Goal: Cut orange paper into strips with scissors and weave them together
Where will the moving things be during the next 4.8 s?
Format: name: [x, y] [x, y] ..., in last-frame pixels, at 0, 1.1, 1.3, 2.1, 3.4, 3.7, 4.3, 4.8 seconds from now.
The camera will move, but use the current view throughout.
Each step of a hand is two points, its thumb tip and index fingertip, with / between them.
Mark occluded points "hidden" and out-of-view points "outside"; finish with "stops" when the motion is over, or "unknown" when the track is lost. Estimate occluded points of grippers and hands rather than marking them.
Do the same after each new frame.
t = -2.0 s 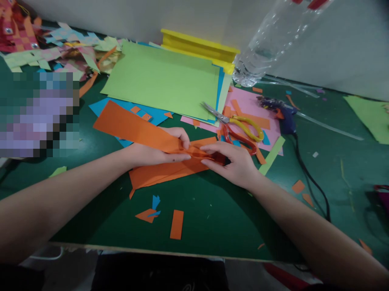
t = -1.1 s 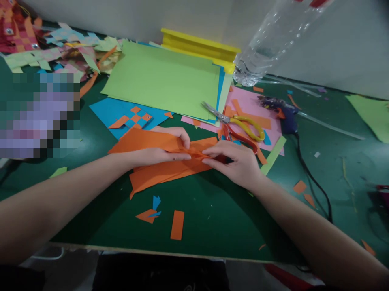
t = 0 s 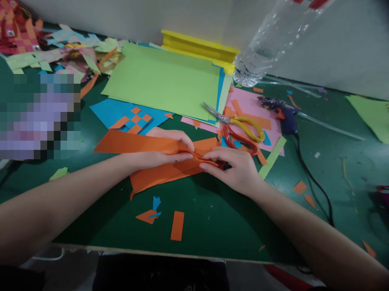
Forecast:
long orange paper strip: [164, 145] [177, 137] [177, 136] [178, 139] [192, 155] [196, 159] stops
left hand: [194, 156]/[192, 153] [180, 131]/[180, 137] [189, 152]/[184, 135] [189, 148]/[181, 145] [191, 152]/[195, 136] [192, 156]/[195, 142] [193, 158]/[192, 154] [193, 157]/[195, 148]
right hand: [200, 164]/[202, 162] [214, 155]/[218, 160] [215, 152]/[221, 157] [214, 154]/[218, 159] [207, 177]/[207, 172] [209, 183]/[207, 176] [198, 172]/[213, 175] [199, 170]/[208, 181]

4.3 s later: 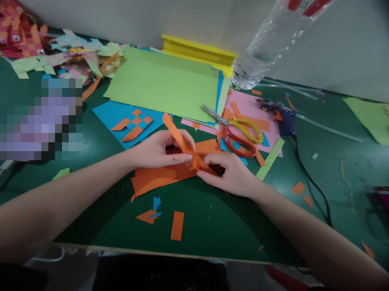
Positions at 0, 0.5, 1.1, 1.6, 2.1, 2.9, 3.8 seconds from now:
long orange paper strip: [198, 161] [198, 160] [198, 159] [201, 170] [201, 167] [204, 170] [213, 183]
left hand: [193, 159]/[191, 155] [192, 157]/[194, 149] [191, 146]/[189, 144] [194, 157]/[191, 156] [194, 150]/[191, 148] [196, 161]/[192, 156] [197, 161]/[193, 154]
right hand: [197, 172]/[212, 176] [198, 171]/[208, 181] [200, 170]/[208, 184] [197, 185]/[206, 176] [196, 173]/[210, 179] stops

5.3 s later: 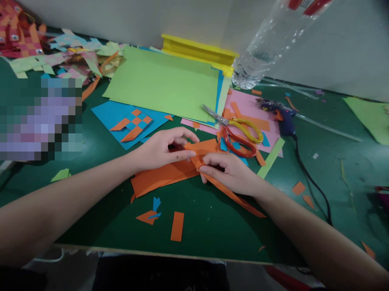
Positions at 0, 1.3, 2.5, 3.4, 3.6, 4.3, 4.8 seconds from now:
long orange paper strip: [220, 185] [223, 196] [224, 193] [224, 192] [224, 194] [221, 192] [221, 192]
left hand: [196, 156]/[197, 144] [199, 170]/[198, 164] [199, 169]/[198, 164] [199, 166]/[200, 159] [198, 166]/[199, 162] [195, 154]/[198, 151] [197, 154]/[192, 159]

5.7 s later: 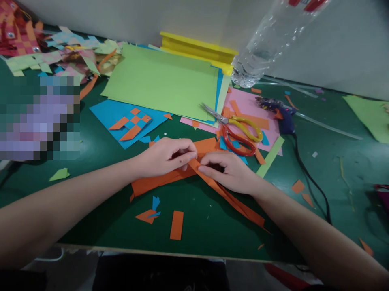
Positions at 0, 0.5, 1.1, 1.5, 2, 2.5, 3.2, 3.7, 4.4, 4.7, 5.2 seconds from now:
long orange paper strip: [221, 192] [221, 191] [225, 191] [219, 192] [222, 190] [221, 188] [220, 190] [218, 189] [213, 184] stops
left hand: [198, 155]/[193, 162] [197, 156]/[191, 163] [199, 161]/[191, 164] [194, 156]/[189, 161] [197, 157]/[191, 160] [200, 160]/[186, 165] [199, 161]/[184, 165] [199, 168]/[190, 169] [200, 160]/[185, 163] [200, 163]/[188, 164] [201, 163]/[185, 166]
right hand: [197, 168]/[203, 176] [197, 169]/[202, 176] [198, 166]/[204, 175] [197, 174]/[209, 177] [197, 170]/[208, 181] [197, 169]/[206, 179] [198, 172]/[208, 177] stops

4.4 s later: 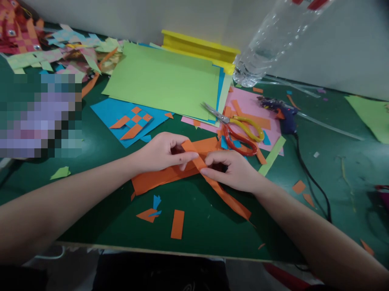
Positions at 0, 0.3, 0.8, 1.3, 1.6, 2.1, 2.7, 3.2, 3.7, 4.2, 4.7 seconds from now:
long orange paper strip: [214, 184] [214, 183] [213, 183] [213, 183] [209, 181] [209, 182] [205, 177] [205, 178] [203, 175] stops
left hand: [202, 160]/[187, 162] [201, 163]/[190, 163] [202, 163]/[186, 165] [200, 164]/[191, 168] [198, 156]/[184, 168] [200, 163]/[187, 171] [199, 158]/[182, 170] [201, 166]/[188, 173] [201, 162]/[183, 170] [200, 164]/[188, 170] [202, 163]/[184, 170]

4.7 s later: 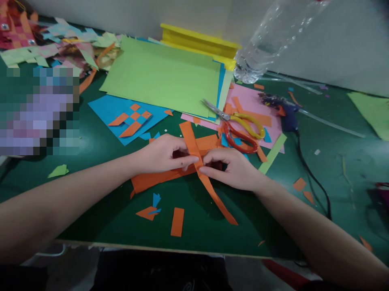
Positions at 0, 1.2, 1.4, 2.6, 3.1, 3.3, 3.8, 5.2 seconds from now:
long orange paper strip: [202, 173] [202, 172] [201, 168] [197, 157] [197, 134] [198, 134] [198, 130] [198, 126]
left hand: [202, 161]/[184, 168] [201, 163]/[186, 170] [199, 158]/[184, 169] [198, 154]/[182, 161] [197, 146]/[184, 156] [198, 148]/[185, 158] [195, 148]/[184, 158] [194, 150]/[188, 160]
right hand: [199, 169]/[206, 173] [200, 166]/[206, 171] [200, 169]/[209, 172] [198, 164]/[203, 168] [191, 133]/[200, 144] [192, 135]/[201, 145] stops

